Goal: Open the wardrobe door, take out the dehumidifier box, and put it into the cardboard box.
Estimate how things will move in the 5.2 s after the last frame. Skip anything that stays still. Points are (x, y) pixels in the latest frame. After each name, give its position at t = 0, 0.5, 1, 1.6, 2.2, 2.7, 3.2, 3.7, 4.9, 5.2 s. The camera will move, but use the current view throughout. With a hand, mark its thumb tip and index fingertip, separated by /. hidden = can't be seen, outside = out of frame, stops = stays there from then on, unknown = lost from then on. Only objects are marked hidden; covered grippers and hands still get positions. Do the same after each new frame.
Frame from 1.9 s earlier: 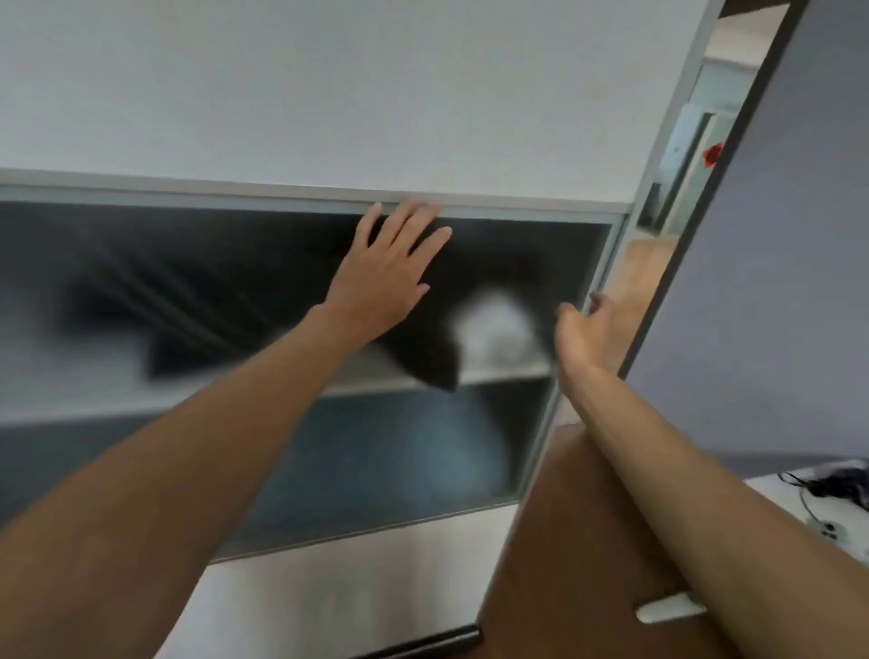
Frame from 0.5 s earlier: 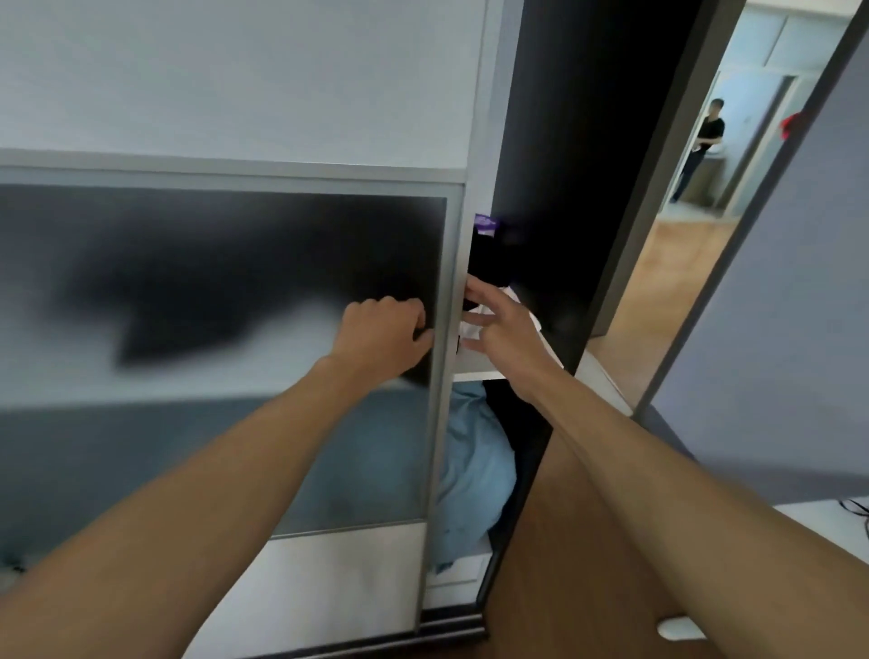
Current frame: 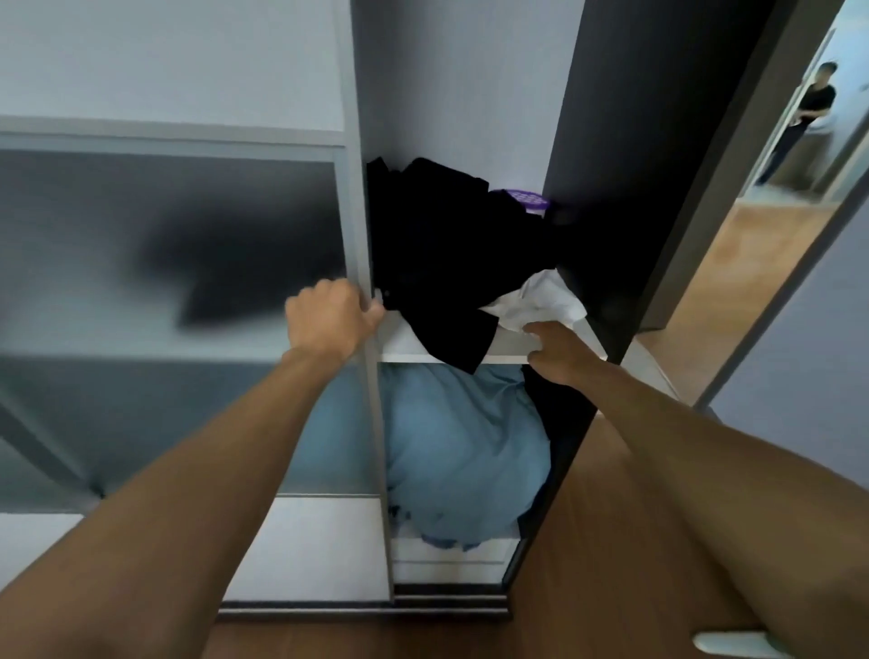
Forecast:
sliding wardrobe door with frosted glass panel: (183, 319) (99, 319) (82, 312) stops
dehumidifier box with purple lid: (528, 202) (528, 202) (528, 202) (526, 194) (522, 201) (519, 163) (459, 240) (60, 512) hidden hidden
left hand: (377, 299)/(359, 311) (282, 334)/(261, 323) (454, 263)/(457, 264) (506, 184)/(502, 177) (503, 186)/(505, 194) (499, 124)/(506, 135) (429, 209)/(443, 219) outside unknown
right hand: (533, 360)/(528, 327) (538, 357)/(535, 334) (536, 271)/(533, 244) (539, 195)/(543, 197) (539, 201)/(539, 207) (552, 140)/(548, 144) (497, 207)/(479, 217) (118, 440)/(99, 436) unknown

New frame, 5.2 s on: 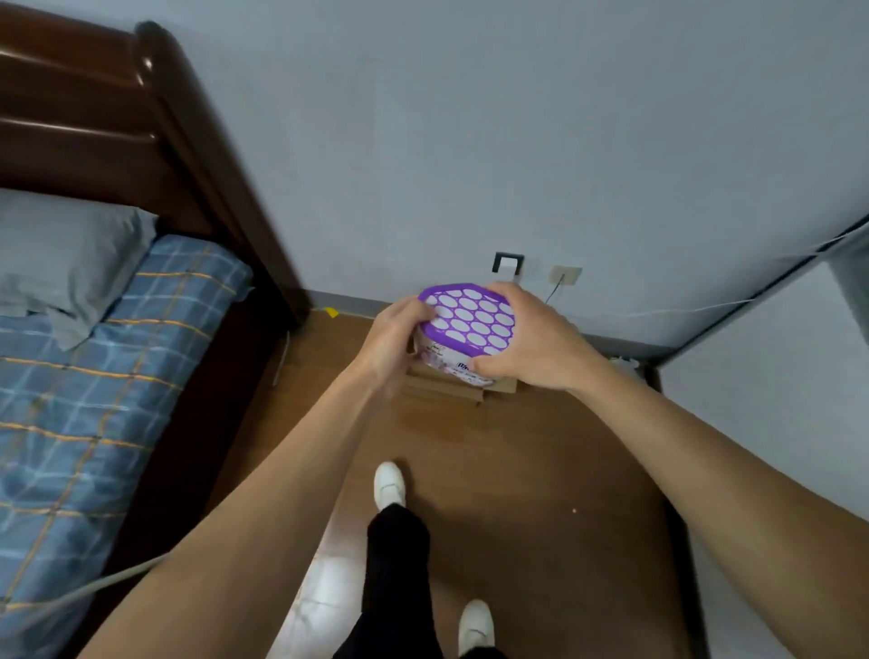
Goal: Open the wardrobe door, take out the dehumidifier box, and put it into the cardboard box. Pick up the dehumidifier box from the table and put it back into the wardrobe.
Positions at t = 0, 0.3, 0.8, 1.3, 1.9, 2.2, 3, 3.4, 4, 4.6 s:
dehumidifier box with purple lid: (464, 334) (434, 257) (446, 310) (436, 364) (444, 370) (444, 370) (444, 370) hidden hidden hidden
left hand: (440, 312)/(442, 305) (420, 248)/(419, 250) (435, 307)/(434, 306) (429, 360)/(426, 359) (424, 347)/(424, 343) (375, 314)/(378, 310) outside outside outside unknown
right hand: (462, 370)/(480, 292) (428, 286)/(450, 239) (445, 327)/(455, 297) (438, 379)/(442, 354) (436, 339)/(436, 330) (403, 292)/(400, 287) outside outside unknown

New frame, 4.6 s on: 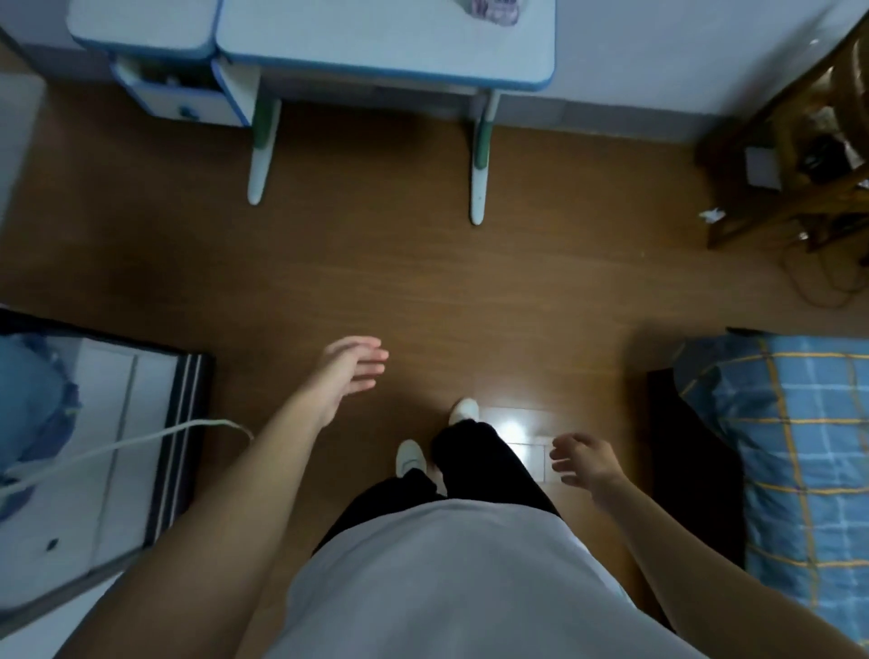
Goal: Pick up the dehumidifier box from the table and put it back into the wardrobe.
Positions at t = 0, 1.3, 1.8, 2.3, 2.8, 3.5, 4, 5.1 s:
dehumidifier box with purple lid: (494, 9) (494, 9) (497, 16) (489, 26) (345, 70) outside hidden hidden
left hand: (368, 352)/(382, 345) outside outside outside (304, 12)/(317, 28) outside unknown
right hand: (562, 443)/(553, 449) (533, 117)/(525, 119) outside outside outside/(354, 6) outside unknown

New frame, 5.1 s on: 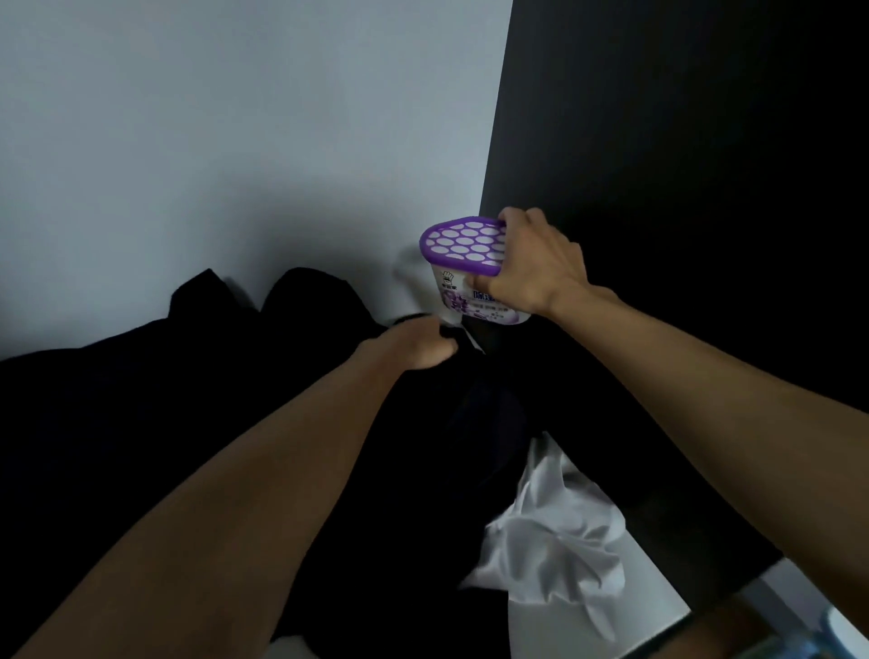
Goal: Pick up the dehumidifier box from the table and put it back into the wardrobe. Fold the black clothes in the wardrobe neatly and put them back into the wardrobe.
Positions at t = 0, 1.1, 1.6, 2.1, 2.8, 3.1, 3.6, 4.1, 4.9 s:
dehumidifier box with purple lid: (475, 269) (431, 301) (429, 317) stops
black trousers: (109, 428) (109, 428) (109, 428) (109, 428) (109, 428) outside outside outside outside
left hand: (450, 344)/(457, 339) (434, 359)/(436, 341) (311, 436)/(335, 405) outside unknown
right hand: (464, 284)/(500, 224) (431, 297)/(448, 270) (352, 331)/(336, 315) (230, 655)/(243, 510) (43, 562)/outside outside/(16, 469) outside unknown

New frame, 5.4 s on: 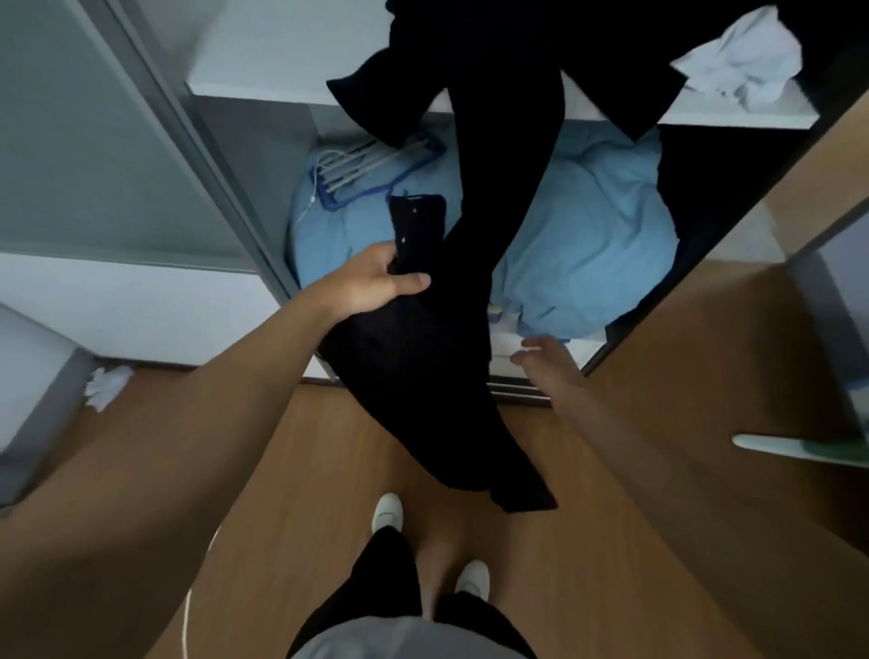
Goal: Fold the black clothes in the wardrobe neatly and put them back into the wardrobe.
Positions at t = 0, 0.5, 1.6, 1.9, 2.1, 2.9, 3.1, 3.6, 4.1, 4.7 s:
black trousers: (428, 360) (374, 391) (178, 434) (240, 399) (292, 378) (291, 354) (295, 326) (340, 322) (374, 322) (368, 357)
left hand: (428, 278)/(427, 264) (374, 383)/(378, 368) (176, 387)/(166, 357) (204, 367)/(189, 373) (225, 319)/(226, 327) (246, 205)/(281, 226) (222, 153)/(248, 197) (296, 192)/(303, 178) (348, 263)/(351, 265) (321, 259)/(333, 270)
right hand: (512, 358)/(514, 352) (397, 332)/(402, 314) (230, 291)/(243, 305) (295, 274)/(286, 284) (347, 294)/(337, 277) (331, 316)/(357, 286) (353, 237)/(355, 238) (369, 129)/(373, 137) (449, 196)/(451, 216) (438, 223)/(431, 240)

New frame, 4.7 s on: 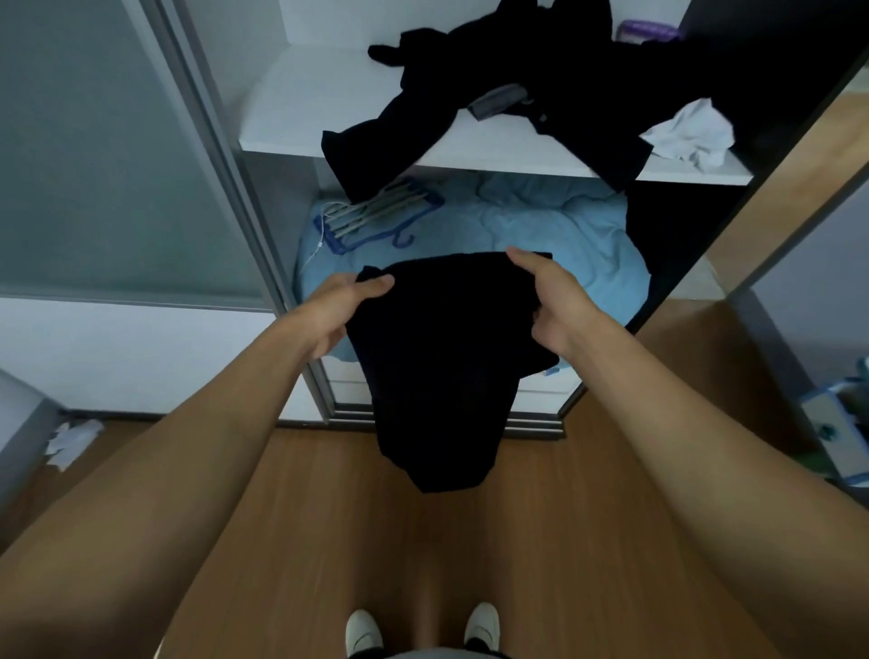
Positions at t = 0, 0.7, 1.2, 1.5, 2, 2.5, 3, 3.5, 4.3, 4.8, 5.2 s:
black trousers: (448, 360) (439, 383) (427, 398) (425, 396) (423, 391) (429, 373) (425, 375) (422, 375) (432, 362) (378, 362) (391, 378)
left hand: (395, 281)/(397, 293) (399, 264)/(408, 281) (391, 294)/(398, 314) (385, 308)/(390, 322) (383, 289)/(389, 307) (392, 275)/(396, 299) (379, 279)/(394, 266) (358, 267)/(344, 287) (415, 244)/(410, 264) (339, 235)/(336, 251) (305, 256)/(315, 266)
right hand: (500, 249)/(488, 265) (498, 290)/(480, 300) (461, 334)/(461, 338) (474, 313)/(461, 315) (458, 310)/(451, 314) (473, 297)/(477, 302) (463, 288)/(503, 273) (467, 286)/(475, 276) (543, 282)/(537, 293) (443, 268)/(423, 271) (428, 277)/(425, 277)

